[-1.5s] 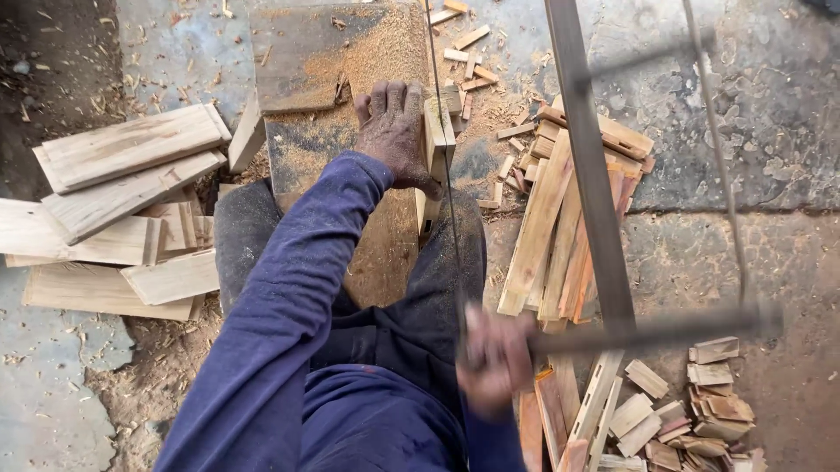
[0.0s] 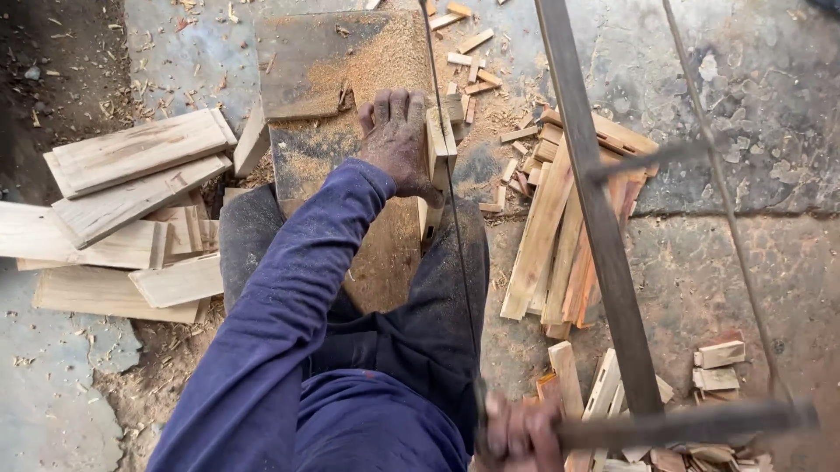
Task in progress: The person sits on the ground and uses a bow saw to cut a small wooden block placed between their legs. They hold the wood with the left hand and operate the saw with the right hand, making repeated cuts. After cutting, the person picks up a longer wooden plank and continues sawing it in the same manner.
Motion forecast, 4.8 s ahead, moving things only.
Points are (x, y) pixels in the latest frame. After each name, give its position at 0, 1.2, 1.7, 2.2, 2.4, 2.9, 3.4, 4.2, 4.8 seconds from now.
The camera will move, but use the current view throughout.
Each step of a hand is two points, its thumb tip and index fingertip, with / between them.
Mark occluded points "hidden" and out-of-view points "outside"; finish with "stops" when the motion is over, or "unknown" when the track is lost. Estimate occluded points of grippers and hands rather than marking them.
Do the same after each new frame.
wooden-framed bow saw: hidden (573, 74) (577, 81) (604, 155) (575, 71) (597, 167) (605, 212) (583, 96) (588, 99)

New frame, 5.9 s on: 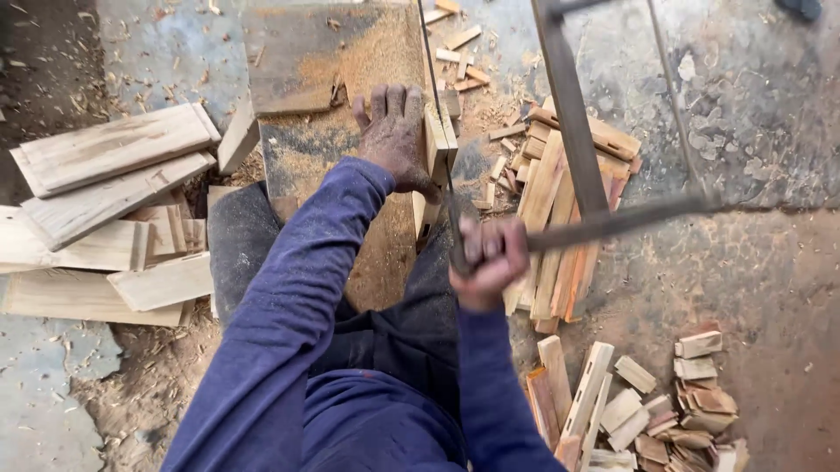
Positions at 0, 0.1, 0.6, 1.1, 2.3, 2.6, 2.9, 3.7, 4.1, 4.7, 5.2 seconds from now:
wooden-framed bow saw: (570, 98) (564, 80) (696, 189) (561, 319) (561, 219) (565, 220) (571, 215) (544, 219) (544, 229) (551, 260) (540, 289)
short pale wooden plank: (434, 161) (432, 164) (438, 169) (449, 183) (437, 151) (448, 171) (465, 204) (418, 205) (420, 220) (429, 206) (424, 174)
left hand: (433, 202)/(410, 93) (433, 200)/(407, 91) (445, 213)/(417, 94) (388, 167)/(339, 75) (467, 171)/(407, 130) (468, 185)/(446, 158) (473, 209)/(472, 183) (414, 132)/(432, 130) (432, 249)/(426, 176) (410, 267)/(356, 197) (442, 222)/(421, 181)
right hand: (520, 238)/(510, 263) (521, 195)/(507, 213) (596, 407)/(598, 406) (534, 410)/(540, 410) (586, 253)/(606, 255) (585, 259)/(600, 256) (582, 257)/(596, 258) (563, 256)/(570, 264) (575, 268)/(580, 275) (573, 316)/(575, 318) (545, 361)/(541, 353)

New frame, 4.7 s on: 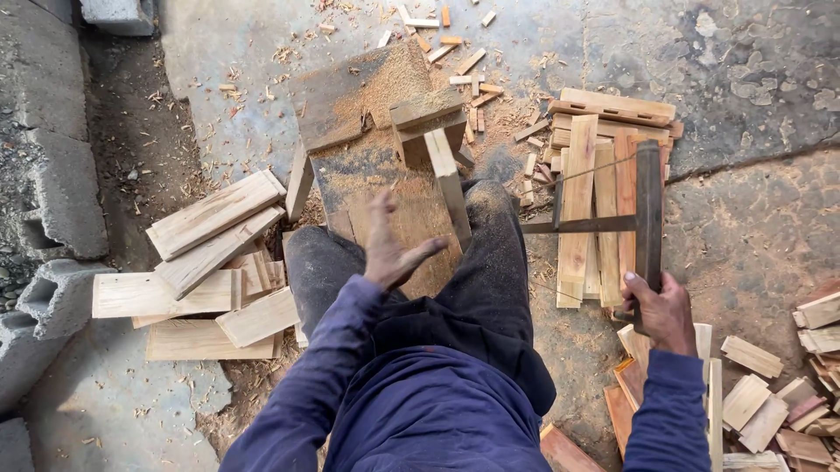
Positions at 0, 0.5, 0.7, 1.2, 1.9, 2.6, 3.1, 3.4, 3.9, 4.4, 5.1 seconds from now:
wooden-framed bow saw: (591, 224) (589, 260) (598, 268) (587, 268) (649, 142) (604, 126) (604, 138) (617, 163) (580, 109) (571, 102) (589, 140)
short pale wooden plank: (449, 181) (447, 165) (454, 157) (447, 154) (446, 152) (442, 160) stops
left hand: (441, 237)/(386, 185) (473, 207)/(448, 175) (473, 203)/(447, 170) (477, 199)/(441, 172) (456, 159)/(439, 100) (433, 134)/(427, 107) (435, 133)/(403, 92) (435, 133)/(403, 94) (437, 145)/(401, 98) (463, 182)/(412, 103) (462, 183)/(417, 107)
right hand: (627, 275)/(632, 280) (609, 331)/(606, 327) (601, 340)/(603, 336) (604, 348)/(607, 349) (588, 337)/(608, 326) (558, 333)/(569, 323) (564, 339)/(572, 328) (594, 398)/(597, 390) (519, 232)/(529, 234) (540, 240)/(523, 242) (575, 325)/(568, 347)

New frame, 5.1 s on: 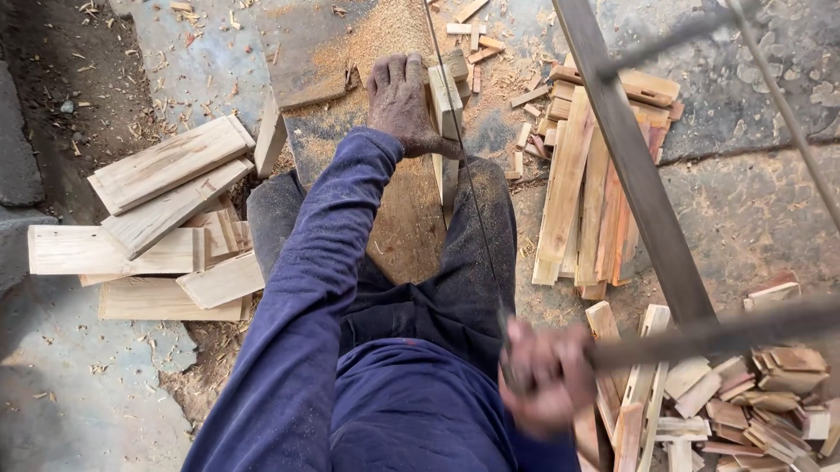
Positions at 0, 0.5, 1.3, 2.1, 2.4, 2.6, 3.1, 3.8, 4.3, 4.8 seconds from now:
wooden-framed bow saw: (623, 144) (619, 129) (622, 129) (626, 109) (578, 13) (589, 51) (571, 10) (583, 49) (572, 15) (565, 18)
right hand: (579, 347)/(567, 366) (572, 339)/(563, 360) (600, 345)/(587, 364) (608, 319)/(594, 345) (522, 101)/(513, 130) (563, 192)/(550, 235) (526, 114)/(515, 150) (551, 189)/(541, 225) (531, 152)/(520, 186) (524, 149)/(513, 179)

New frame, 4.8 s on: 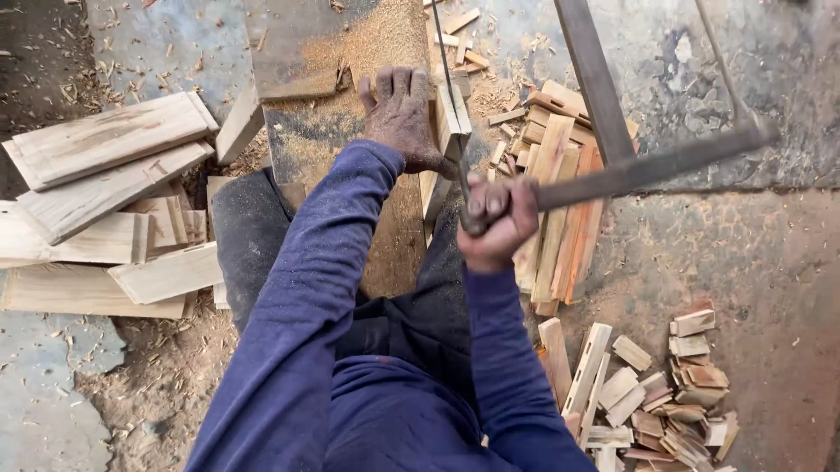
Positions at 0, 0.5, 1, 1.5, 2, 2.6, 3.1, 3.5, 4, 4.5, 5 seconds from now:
wooden-framed bow saw: (591, 79) (601, 108) (624, 147) (606, 109) (564, 30) (564, 27) (564, 18) (567, 27) (638, 189) (619, 121) (630, 74)
short pale wooden plank: (446, 144) (446, 142) (448, 145) (451, 152) (451, 153) (454, 143) (454, 135) (450, 144) (452, 140) (452, 146) (457, 131)
left hand: (457, 182)/(415, 69) (458, 183)/(419, 75) (459, 183)/(416, 77) (462, 185)/(420, 73) (460, 169)/(419, 69) (470, 196)/(420, 142) (471, 193)/(425, 155) (463, 185)/(422, 66) (464, 184)/(425, 71) (463, 183)/(427, 73) (458, 179)/(429, 71)
right hand: (532, 193)/(517, 218) (538, 244)/(527, 260) (589, 340)/(570, 366) (562, 228)/(544, 262) (538, 160)/(526, 187) (532, 164)/(528, 186) (536, 151)/(534, 168) (543, 138)/(533, 158) (612, 423)/(588, 439) (569, 264)/(543, 294) (559, 209)/(536, 232)

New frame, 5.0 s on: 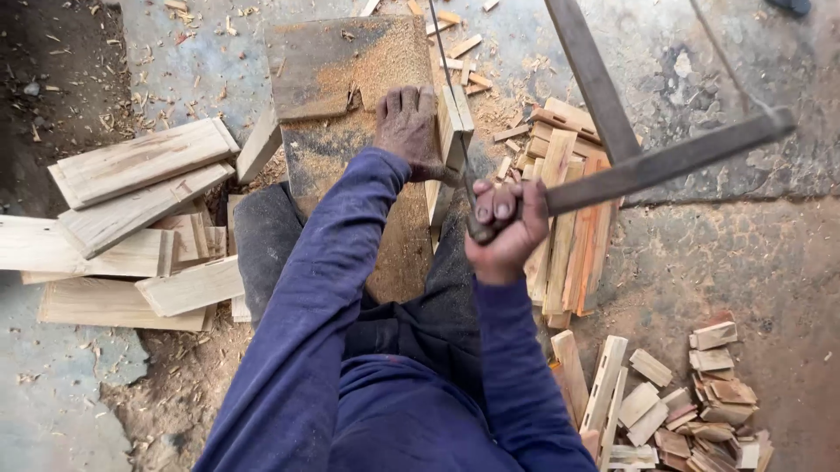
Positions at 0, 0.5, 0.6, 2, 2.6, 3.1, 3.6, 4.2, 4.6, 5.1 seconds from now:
wooden-framed bow saw: (593, 79) (587, 85) (585, 76) (579, 96) (548, 37) (587, 115) (560, 67) (546, 51) (559, 71) (605, 150)
right hand: (543, 204)/(524, 227) (541, 219)/(522, 249) (538, 185)/(517, 212) (551, 227)/(535, 254) (529, 140)/(517, 163) (641, 301)/(598, 328) (555, 161)/(533, 188) (561, 147)/(532, 170) (589, 195)/(550, 207) (644, 380)/(593, 393)

